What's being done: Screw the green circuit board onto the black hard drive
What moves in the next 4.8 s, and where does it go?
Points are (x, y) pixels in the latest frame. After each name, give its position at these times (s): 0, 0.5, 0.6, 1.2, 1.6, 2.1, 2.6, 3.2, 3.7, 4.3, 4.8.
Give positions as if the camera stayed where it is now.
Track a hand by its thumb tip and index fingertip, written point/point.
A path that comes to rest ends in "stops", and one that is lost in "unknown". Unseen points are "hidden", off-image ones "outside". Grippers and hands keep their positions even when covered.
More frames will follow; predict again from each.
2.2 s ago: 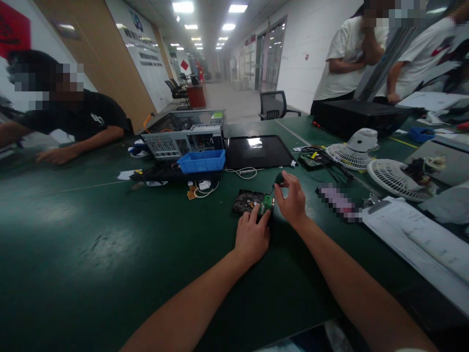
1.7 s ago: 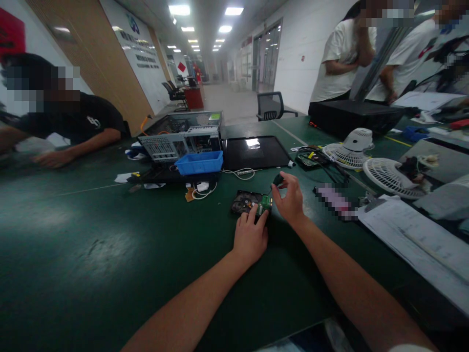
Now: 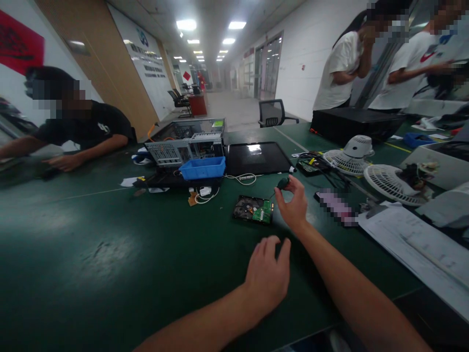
green-and-black screwdriver: (281, 185) (283, 183) (283, 184) (291, 183) (291, 187) (285, 197) (267, 208) (267, 209) (270, 207) (277, 206) (275, 207)
left hand: (285, 260)/(290, 240) (231, 232)/(235, 221) (219, 212)/(222, 205) (220, 205)/(220, 207) (217, 207)/(220, 207) (229, 202)/(231, 202) (253, 209)/(252, 210) (252, 209)/(251, 211) (250, 211)/(252, 207) (260, 226)/(265, 218) (259, 225)/(265, 218)
right hand: (277, 190)/(290, 175) (277, 190)/(291, 175) (277, 190)/(291, 175) (284, 186)/(297, 174) (287, 186)/(296, 180) (277, 191)/(277, 187) (255, 211)/(254, 210) (255, 212)/(255, 212) (261, 206)/(259, 207) (269, 211)/(271, 213) (269, 212)/(269, 213)

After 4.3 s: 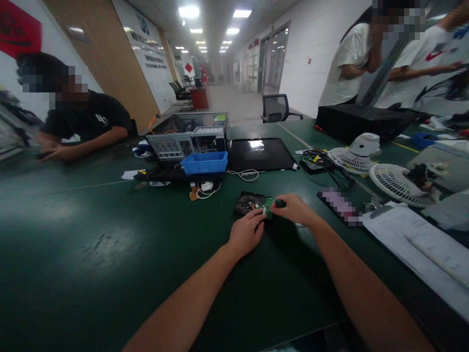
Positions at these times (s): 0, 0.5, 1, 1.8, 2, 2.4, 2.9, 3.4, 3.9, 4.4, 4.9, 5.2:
green-and-black screwdriver: (280, 203) (278, 204) (279, 204) (280, 201) (290, 196) (288, 196) (286, 196) (286, 195) (282, 196) (280, 196) stops
left hand: (262, 223)/(268, 215) (261, 222)/(268, 215) (261, 222)/(269, 215) (261, 222)/(268, 215) (252, 213)/(257, 207) (251, 210)/(242, 197) (259, 220)/(257, 206) (257, 221)/(258, 207) (254, 218)/(257, 208) stops
right hand: (272, 209)/(273, 210) (272, 209)/(272, 211) (271, 209)/(271, 210) (272, 204)/(274, 205) (289, 179)/(286, 190) (291, 183)/(288, 193) (289, 183)/(286, 194) (288, 183)/(285, 194) (288, 185)/(279, 193) (284, 185)/(275, 190) (282, 187)/(278, 190) (281, 188)/(273, 188)

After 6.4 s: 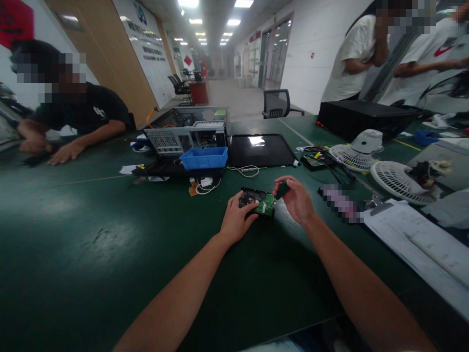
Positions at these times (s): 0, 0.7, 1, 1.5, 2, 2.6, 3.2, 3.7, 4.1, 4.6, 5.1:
right hand: (287, 180)/(280, 182) (289, 185)/(283, 188) (285, 185)/(279, 191) (283, 184)/(279, 187) (283, 182)/(275, 182) (282, 184)/(275, 184) (282, 184)/(274, 186) (278, 187)/(277, 186) (282, 183)/(275, 187) (283, 183)/(279, 189) (284, 186)/(276, 192)

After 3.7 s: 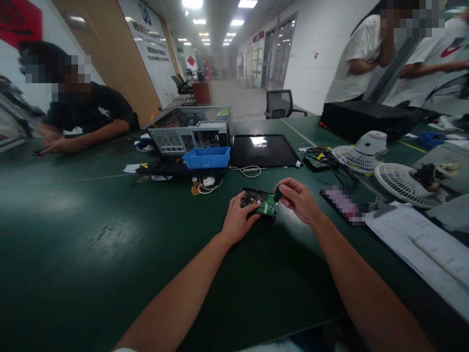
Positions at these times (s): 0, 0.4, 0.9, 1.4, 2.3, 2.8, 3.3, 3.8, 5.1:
right hand: (280, 187)/(279, 186) (284, 184)/(277, 188) (285, 184)/(280, 189) (286, 186)/(278, 193) (287, 183)/(278, 189) (289, 179)/(277, 185) (290, 180)/(280, 185) (288, 181)/(277, 184) (287, 184)/(279, 188)

